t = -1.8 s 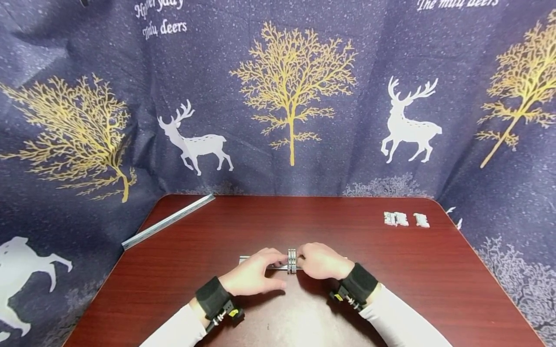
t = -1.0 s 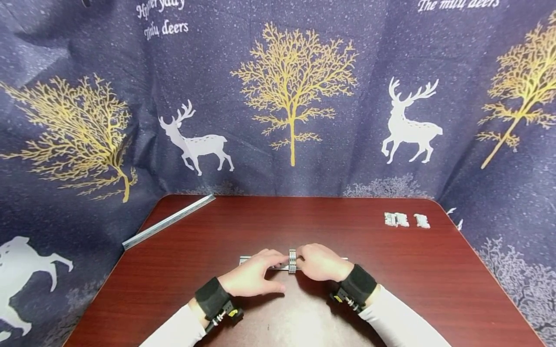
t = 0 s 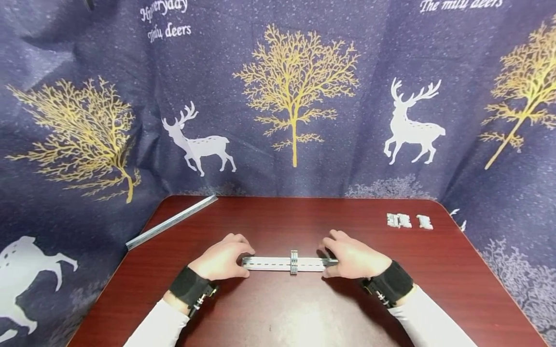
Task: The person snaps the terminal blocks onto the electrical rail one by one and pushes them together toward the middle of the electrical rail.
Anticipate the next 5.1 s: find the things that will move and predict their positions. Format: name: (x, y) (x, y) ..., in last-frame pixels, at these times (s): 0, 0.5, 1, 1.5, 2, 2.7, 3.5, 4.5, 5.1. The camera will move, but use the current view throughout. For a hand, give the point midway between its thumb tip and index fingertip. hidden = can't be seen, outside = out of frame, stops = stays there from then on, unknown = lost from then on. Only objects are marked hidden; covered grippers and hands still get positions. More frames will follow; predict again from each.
metal rail with terminal blocks attached: (294, 264) (294, 264) (292, 253) (293, 236) (292, 221) (293, 209) (293, 203) stops
left hand: (249, 267) (243, 265) (243, 256) (247, 240) (250, 223) (253, 211) (254, 203) (250, 205) (245, 217)
right hand: (322, 267) (333, 267) (330, 258) (325, 240) (323, 225) (321, 212) (320, 204) (330, 206) (327, 221)

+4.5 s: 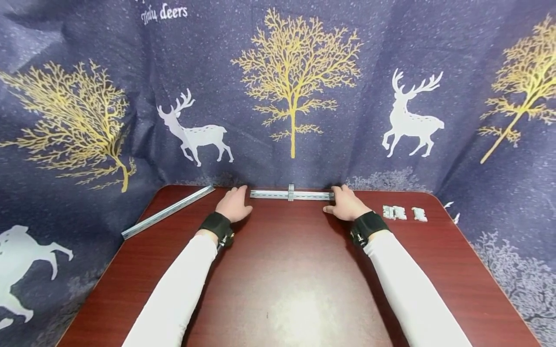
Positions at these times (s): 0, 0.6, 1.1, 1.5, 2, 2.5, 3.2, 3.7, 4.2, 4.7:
bare slotted metal rail: (170, 211) (170, 211) (170, 211) (170, 211) (170, 211) (170, 210) (172, 210) (176, 214) (178, 217) (184, 221)
left hand: (247, 197) (243, 208) (226, 208) (199, 201) (170, 205) (163, 211) (164, 216) (161, 222) (166, 232) (168, 234)
right hand: (328, 198) (325, 214) (319, 219) (320, 216) (312, 222) (290, 233) (255, 244) (236, 244) (227, 242) (230, 240)

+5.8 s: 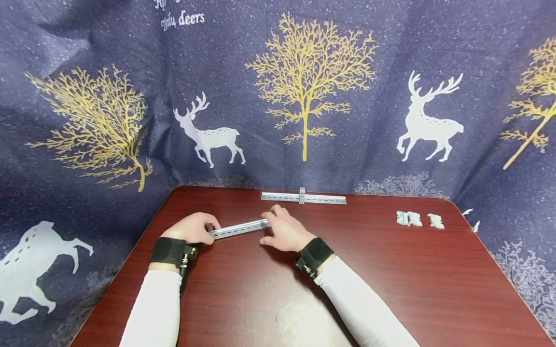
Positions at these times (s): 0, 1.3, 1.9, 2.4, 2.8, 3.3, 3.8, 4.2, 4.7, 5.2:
bare slotted metal rail: (231, 231) (252, 234) (267, 238) (276, 240) (285, 244) (291, 248) (295, 255) (297, 257) stops
left hand: (212, 237) (232, 239) (242, 242) (246, 244) (250, 246) (251, 250) (252, 256) (251, 257) stops
right hand: (260, 229) (278, 237) (293, 242) (307, 245) (318, 249) (329, 254) (331, 261) (334, 265) (337, 267) (337, 269)

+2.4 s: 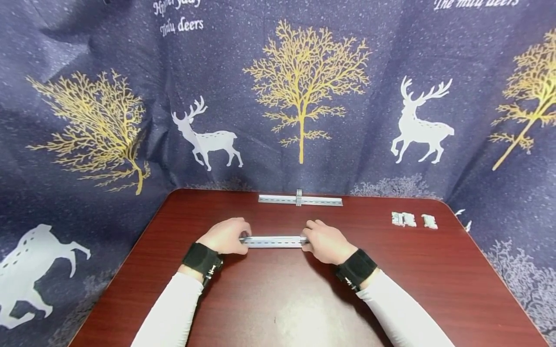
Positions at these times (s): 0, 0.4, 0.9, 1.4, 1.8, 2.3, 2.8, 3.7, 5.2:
bare slotted metal rail: (274, 242) (282, 245) (289, 249) (292, 256) (295, 258) (297, 260) stops
left hand: (244, 246) (248, 248) (249, 252) (250, 257) (249, 258) (252, 260) stops
right hand: (304, 246) (315, 250) (326, 255) (328, 261) (331, 265) (334, 267) (334, 269) (334, 268) (429, 214)

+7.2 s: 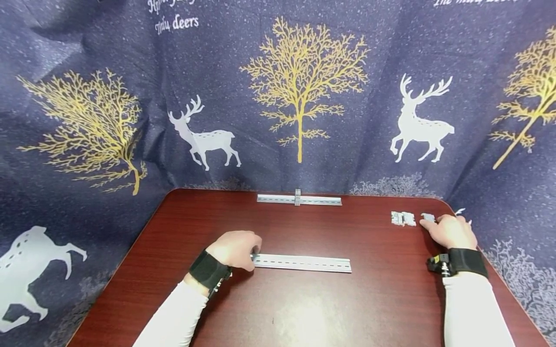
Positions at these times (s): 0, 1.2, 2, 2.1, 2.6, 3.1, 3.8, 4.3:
small gray terminal block: (428, 219) (426, 216) (388, 201) (383, 202) (351, 207) (333, 216) (312, 232) (305, 241)
left hand: (249, 263) (249, 263) (253, 257) (254, 254) (271, 236) (282, 240) (293, 242) (295, 249)
right hand: (433, 222) (428, 224) (390, 206) (384, 206) (353, 211) (335, 221) (315, 238) (307, 246)

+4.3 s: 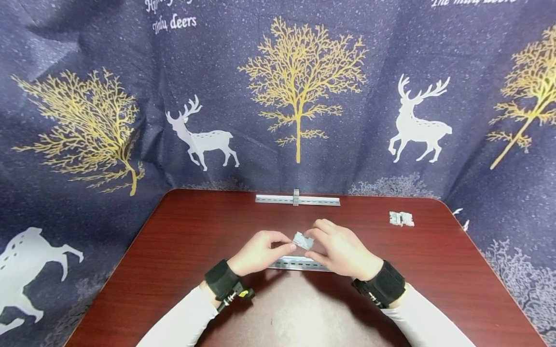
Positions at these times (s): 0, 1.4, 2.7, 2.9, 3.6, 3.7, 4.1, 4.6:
small gray terminal block: (303, 241) (299, 250) (304, 252) (304, 253) (299, 249) (298, 249) hidden hidden
left hand: (294, 249) (292, 256) (279, 260) (278, 263) (276, 267) stops
right hand: (305, 246) (303, 254) (308, 254) (308, 254) (299, 255) (298, 255) (292, 253) (291, 254)

